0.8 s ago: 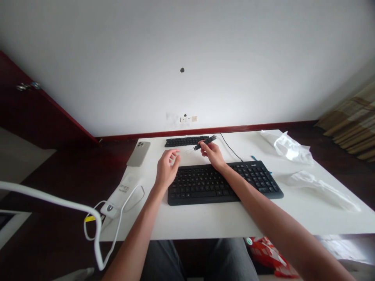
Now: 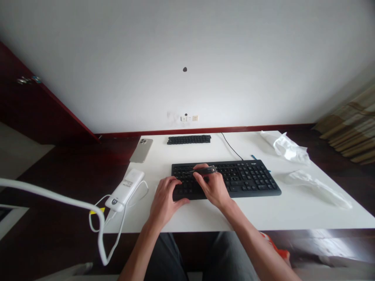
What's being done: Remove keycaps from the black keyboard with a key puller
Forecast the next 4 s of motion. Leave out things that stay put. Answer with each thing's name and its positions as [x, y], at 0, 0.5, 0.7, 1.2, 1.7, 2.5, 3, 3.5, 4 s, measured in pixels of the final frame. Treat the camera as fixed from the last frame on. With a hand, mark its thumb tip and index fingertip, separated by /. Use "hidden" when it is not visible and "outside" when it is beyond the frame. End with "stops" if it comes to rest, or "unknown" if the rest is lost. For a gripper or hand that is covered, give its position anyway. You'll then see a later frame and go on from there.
black key puller: [204, 170] [199, 179] [197, 180] [193, 171] [182, 170] [185, 168] stops
left hand: [186, 199]/[182, 185] [186, 199]/[181, 185] [186, 199]/[181, 185] [184, 194]/[183, 182] [180, 191]/[179, 178] [184, 192]/[182, 174] [183, 187]/[183, 170] stops
right hand: [194, 173]/[193, 172] [190, 183]/[189, 182] [189, 183]/[189, 184] [183, 179]/[185, 181] [179, 182]/[181, 188] [177, 176]/[185, 185] [178, 177]/[185, 184] [178, 176]/[186, 183] [179, 175]/[187, 181]

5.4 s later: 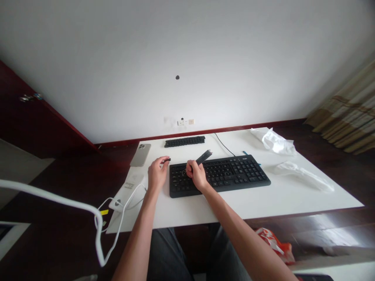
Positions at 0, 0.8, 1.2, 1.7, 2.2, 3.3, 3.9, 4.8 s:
black key puller: [202, 158] [202, 158] [202, 158] [203, 158] [203, 158] [203, 159] [202, 162] [187, 171]
black keycap: [168, 159] [167, 151] [167, 148] stops
left hand: [168, 161]/[169, 158] [163, 154]/[169, 150] [164, 154]/[168, 148] [165, 154]/[168, 147] [171, 168]/[173, 164] [179, 195]/[178, 183] [179, 195]/[176, 181] [178, 198]/[174, 187]
right hand: [189, 162]/[192, 170] [189, 162]/[191, 170] [189, 161]/[191, 170] [189, 161]/[191, 169] [190, 160]/[192, 168] [189, 161]/[191, 170] [190, 162]/[186, 171] [176, 174]/[179, 183]

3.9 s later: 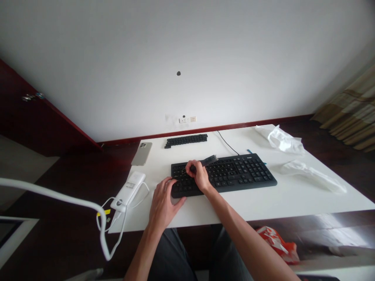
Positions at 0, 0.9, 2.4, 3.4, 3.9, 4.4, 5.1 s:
black key puller: [205, 162] [190, 171] [208, 172] [204, 181] [203, 180] [200, 173] [192, 168]
left hand: [181, 196]/[178, 181] [181, 198]/[176, 187] [180, 197]/[176, 186] [187, 193]/[184, 180] [187, 193]/[185, 183] [187, 193]/[184, 183] [186, 187]/[184, 180]
right hand: [192, 162]/[188, 172] [178, 174]/[181, 184] [191, 167]/[194, 171] [191, 177]/[192, 182] [188, 176]/[189, 181] [186, 172]/[189, 182] [182, 173]/[185, 182]

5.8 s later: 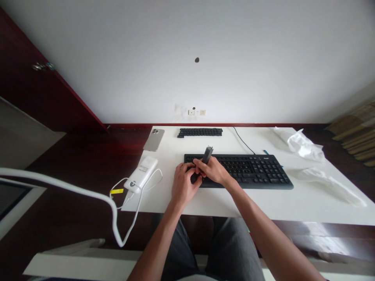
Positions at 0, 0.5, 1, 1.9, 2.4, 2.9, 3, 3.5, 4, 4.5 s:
black key puller: [206, 157] [204, 160] [212, 162] [210, 161] [218, 161] [226, 168] [225, 169] [216, 164] [209, 160] [209, 156]
left hand: [198, 176]/[199, 175] [196, 183]/[200, 172] [198, 186]/[201, 171] stops
right hand: [194, 160]/[199, 174] [192, 162]/[200, 175] [199, 166]/[201, 176] [200, 163]/[203, 175] [204, 161]/[206, 172] [212, 161]/[210, 171] [210, 163]/[209, 171] [203, 164]/[205, 173] [200, 165]/[202, 174] [198, 160]/[198, 172]

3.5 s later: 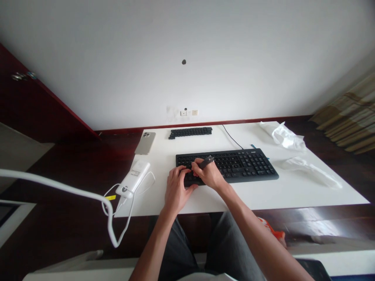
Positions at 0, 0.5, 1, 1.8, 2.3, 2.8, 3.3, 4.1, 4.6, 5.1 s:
black key puller: [205, 162] [198, 158] [199, 155] [221, 160] stops
black keycap: hidden hidden hidden [191, 176] [177, 153] [178, 144] [177, 145] [178, 138] stops
left hand: [193, 185]/[191, 173] [194, 185]/[190, 177] [192, 185]/[193, 173] [189, 176]/[193, 173] [177, 154]/[177, 149] [177, 145]/[179, 140] [175, 148]/[179, 144] [173, 143]/[177, 138] stops
right hand: [193, 163]/[196, 172] [191, 164]/[193, 173] [189, 160]/[189, 171] [205, 158]/[205, 169] stops

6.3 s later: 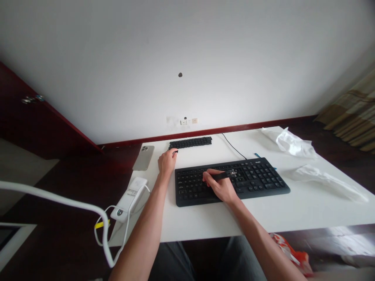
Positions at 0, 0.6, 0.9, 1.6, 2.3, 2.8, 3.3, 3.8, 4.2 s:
black key puller: [220, 176] [221, 176] [221, 176] [232, 173] [229, 175] [224, 176] [216, 177] [212, 175] [206, 174]
left hand: [175, 154]/[177, 150] [174, 155]/[176, 151] [174, 155]/[176, 150] [188, 158]/[190, 157] [200, 175]/[198, 180] [197, 198]/[193, 186] [198, 202]/[195, 189] stops
right hand: [205, 173]/[205, 183] [204, 173]/[205, 183] [204, 174]/[206, 184] [221, 165]/[218, 173] [216, 166]/[212, 175] [205, 171]/[208, 177] [199, 177]/[202, 181] [198, 176]/[205, 186] [193, 178]/[196, 188]

